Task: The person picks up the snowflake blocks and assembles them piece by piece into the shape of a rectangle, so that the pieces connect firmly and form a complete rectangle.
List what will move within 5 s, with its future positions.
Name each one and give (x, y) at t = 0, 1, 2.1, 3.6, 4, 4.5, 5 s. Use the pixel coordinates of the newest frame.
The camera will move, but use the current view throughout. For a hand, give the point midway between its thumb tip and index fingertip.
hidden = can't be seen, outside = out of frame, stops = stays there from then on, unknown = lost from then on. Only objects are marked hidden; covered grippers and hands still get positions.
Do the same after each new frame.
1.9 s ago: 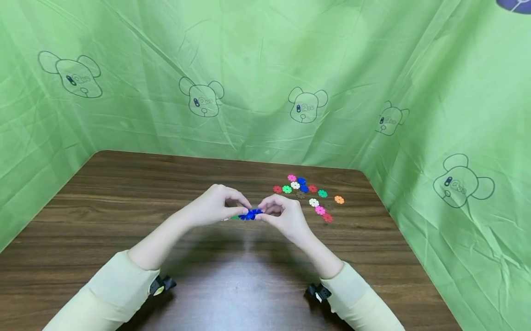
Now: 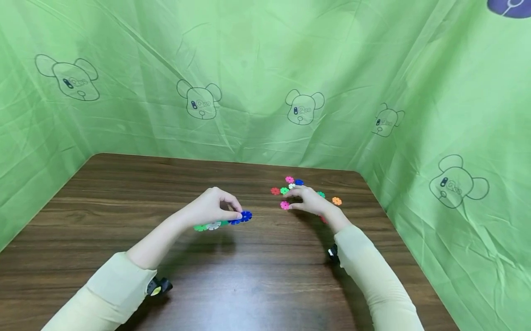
pink snowflake block: (285, 205) (288, 197) (275, 196) (262, 207) (260, 209) (260, 205) (255, 210)
left hand: (238, 219) (237, 213) (245, 210) (246, 212) (246, 213) (248, 214) (241, 215)
right hand: (285, 203) (289, 197) (274, 194) (260, 203) (258, 205) (261, 200) (284, 191)

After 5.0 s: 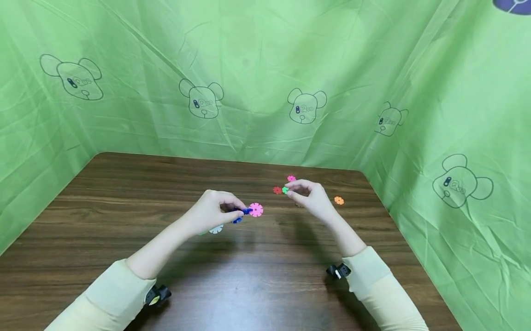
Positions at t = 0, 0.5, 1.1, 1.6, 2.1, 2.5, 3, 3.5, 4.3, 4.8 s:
brown snowflake block: (299, 202) (299, 202) (299, 202) (300, 203) (301, 199) (296, 190) (285, 188) (272, 198) (266, 204) (263, 206)
right hand: (285, 191) (300, 194) (301, 202) (300, 203) (304, 201) (300, 192) (289, 188) (276, 199) (269, 206) (266, 207)

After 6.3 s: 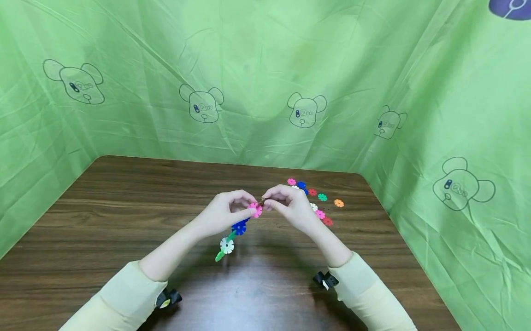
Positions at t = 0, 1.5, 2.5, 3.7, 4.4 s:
pink snowflake block: (256, 210) (246, 210) (245, 208) (245, 202) (247, 201)
brown snowflake block: (261, 201) (252, 200) (249, 197) (249, 191) (251, 189)
white snowflake block: (314, 207) (314, 207) (312, 206) (305, 188) (285, 174)
left hand: (254, 209) (245, 207) (243, 204) (244, 198) (246, 196)
right hand: (263, 202) (304, 196) (312, 208) (304, 187) (284, 174)

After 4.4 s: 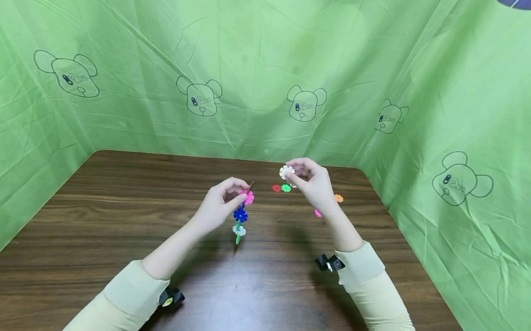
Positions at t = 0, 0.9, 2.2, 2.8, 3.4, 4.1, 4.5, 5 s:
pink snowflake block: (247, 198) (250, 199) (246, 201) (248, 204) (245, 205) (236, 205) stops
brown snowflake block: (251, 186) (253, 189) (250, 193) (249, 196) (247, 197) (239, 196) stops
white snowflake block: (287, 172) (259, 179) (254, 184) (251, 186) (250, 189) (241, 188) stops
left hand: (246, 193) (249, 194) (246, 197) (243, 188) (242, 190) (234, 189) stops
right hand: (285, 170) (256, 175) (252, 180) (251, 182) (261, 182) (306, 199) (315, 206) (318, 214)

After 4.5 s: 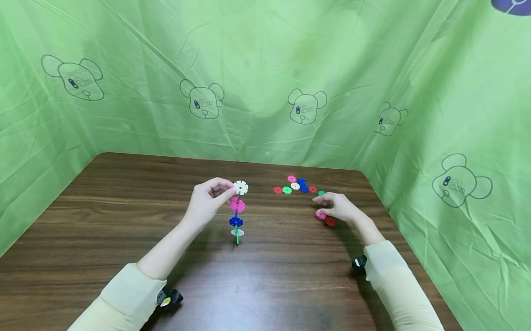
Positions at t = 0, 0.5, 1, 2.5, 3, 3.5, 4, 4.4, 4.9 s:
chain of connected snowflake blocks: (236, 219) (237, 219) (239, 218) (241, 214) (242, 212) (241, 212) (242, 212) (247, 206) (248, 207)
pink snowflake block: (321, 215) (321, 214) (322, 213) (275, 182) (261, 185) (258, 188) stops
right hand: (316, 207) (319, 215) (321, 215) (274, 179) (260, 181) (258, 186) stops

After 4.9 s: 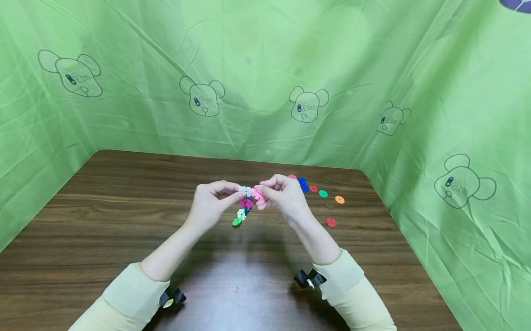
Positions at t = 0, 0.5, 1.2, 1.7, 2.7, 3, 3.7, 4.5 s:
chain of connected snowflake blocks: (248, 207) (248, 207) (250, 208) (249, 207) (251, 210) (250, 211) (252, 211) (257, 216)
pink snowflake block: (246, 203) (248, 203) (252, 204) (249, 202) (253, 206) (254, 207) (256, 205) (263, 211)
brown snowflake block: hidden hidden hidden hidden hidden hidden (259, 199) (271, 208)
white snowflake block: (246, 191) (248, 192) (251, 195) (251, 190) (254, 197) (255, 197) (265, 192) (279, 205)
pink snowflake block: (258, 193) (260, 194) (264, 197) (270, 192) (265, 199) (264, 199) (271, 192) hidden
left hand: (242, 193) (244, 194) (249, 197) (245, 192) (251, 200) (253, 200) (255, 198) (257, 212)
right hand: (257, 187) (258, 189) (261, 192) (268, 187) (263, 194) (263, 194) (264, 193) (262, 214)

